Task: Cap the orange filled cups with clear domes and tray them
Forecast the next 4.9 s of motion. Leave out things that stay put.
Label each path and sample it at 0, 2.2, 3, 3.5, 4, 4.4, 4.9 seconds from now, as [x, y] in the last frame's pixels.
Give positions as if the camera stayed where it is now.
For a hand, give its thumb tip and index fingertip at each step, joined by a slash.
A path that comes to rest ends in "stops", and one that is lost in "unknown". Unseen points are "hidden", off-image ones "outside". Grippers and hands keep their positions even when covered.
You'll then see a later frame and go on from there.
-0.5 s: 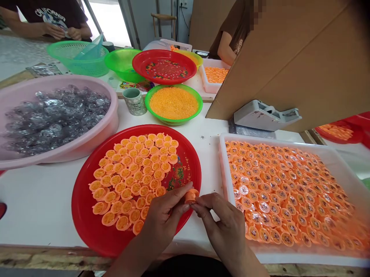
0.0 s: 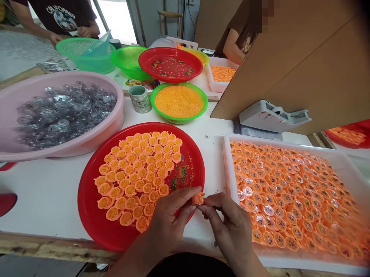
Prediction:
orange filled cup: hidden [190, 170] [185, 200] [197, 196] [194, 196] [195, 196] [202, 198]
clear plastic dome: hidden [234, 239] hidden hidden [205, 198] [207, 203] [204, 199]
left hand: [194, 205]/[203, 191] [197, 172]/[187, 165] [189, 209]/[190, 190] [206, 205]/[204, 191] [202, 204]/[199, 190] [202, 205]/[199, 187] [204, 205]/[208, 191]

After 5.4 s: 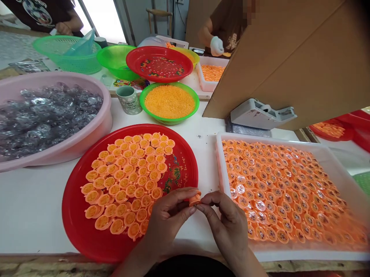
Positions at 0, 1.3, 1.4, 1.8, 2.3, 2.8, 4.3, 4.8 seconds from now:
orange filled cup: [195, 199] [203, 188] [205, 189] [207, 188] [204, 197] [200, 187] [317, 183] hidden
clear plastic dome: [195, 203] [203, 193] [207, 194] [209, 193] hidden hidden hidden hidden
left hand: [196, 207]/[197, 194] [202, 196]/[205, 185] [206, 195]/[208, 183] [206, 196]/[207, 182] [198, 201]/[211, 193] [198, 187]/[198, 182] unknown
right hand: [202, 201]/[202, 205] [204, 196]/[204, 191] [209, 195]/[208, 191] [210, 194]/[210, 184] [208, 202]/[207, 195] [201, 195]/[204, 181] [325, 181]/[322, 182] outside

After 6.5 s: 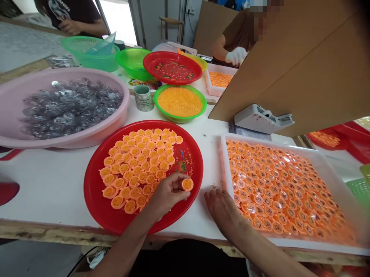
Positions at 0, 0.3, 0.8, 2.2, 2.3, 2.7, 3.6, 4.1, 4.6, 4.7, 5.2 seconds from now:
orange filled cup: [187, 184] [189, 183] [191, 185] [186, 187] [183, 185] [191, 184] [205, 191] [207, 193] [209, 187] [209, 188] [213, 189]
clear plastic dome: hidden hidden hidden hidden hidden [206, 199] [212, 194] [208, 195] [209, 190] [210, 191] [213, 193]
left hand: [189, 192]/[191, 178] [190, 187]/[192, 177] [196, 189]/[194, 181] [189, 193]/[191, 184] [188, 190]/[189, 181] [196, 188]/[195, 180] [210, 199]/[210, 187] [208, 196]/[213, 185] [210, 195]/[216, 181] [211, 195]/[217, 182] [213, 195]/[218, 182]
right hand: [215, 200]/[209, 197] [215, 201]/[204, 199] [220, 203]/[209, 198] [211, 213]/[203, 215] [206, 208]/[200, 205] [211, 203]/[206, 198] [214, 192]/[211, 193] [209, 191]/[208, 191] [212, 189]/[214, 191] [213, 189]/[214, 191] [217, 192]/[219, 193]

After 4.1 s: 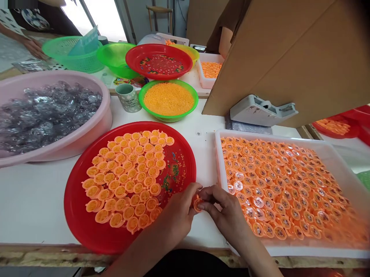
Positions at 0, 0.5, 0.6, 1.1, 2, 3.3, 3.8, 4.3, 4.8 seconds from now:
orange filled cup: [198, 204] [199, 198] [199, 199] [202, 201] [204, 201] [231, 181] hidden hidden hidden
right hand: [200, 201]/[198, 202] [203, 200]/[204, 203] [203, 200]/[204, 203] [208, 204]/[209, 206] [207, 207]/[209, 194] [242, 170]/[241, 172] [330, 131]/[331, 132] [326, 153]/[321, 149] [285, 263]/[276, 260]

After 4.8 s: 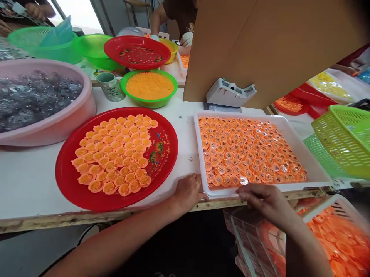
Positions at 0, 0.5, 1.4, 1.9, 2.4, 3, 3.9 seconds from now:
orange filled cup: [154, 123] [154, 123] [154, 123] [154, 123] [159, 138] [148, 153] [174, 161]
clear plastic dome: hidden [191, 186] [175, 191] hidden hidden hidden [172, 157]
left hand: [207, 197]/[204, 184] [188, 187]/[191, 193] [175, 192]/[174, 188] [152, 131]/[156, 130] [154, 136]/[156, 135] [146, 152]/[145, 148] [170, 161]/[176, 150]
right hand: [239, 193]/[236, 196] [215, 210]/[209, 213] [176, 190]/[178, 189] unknown

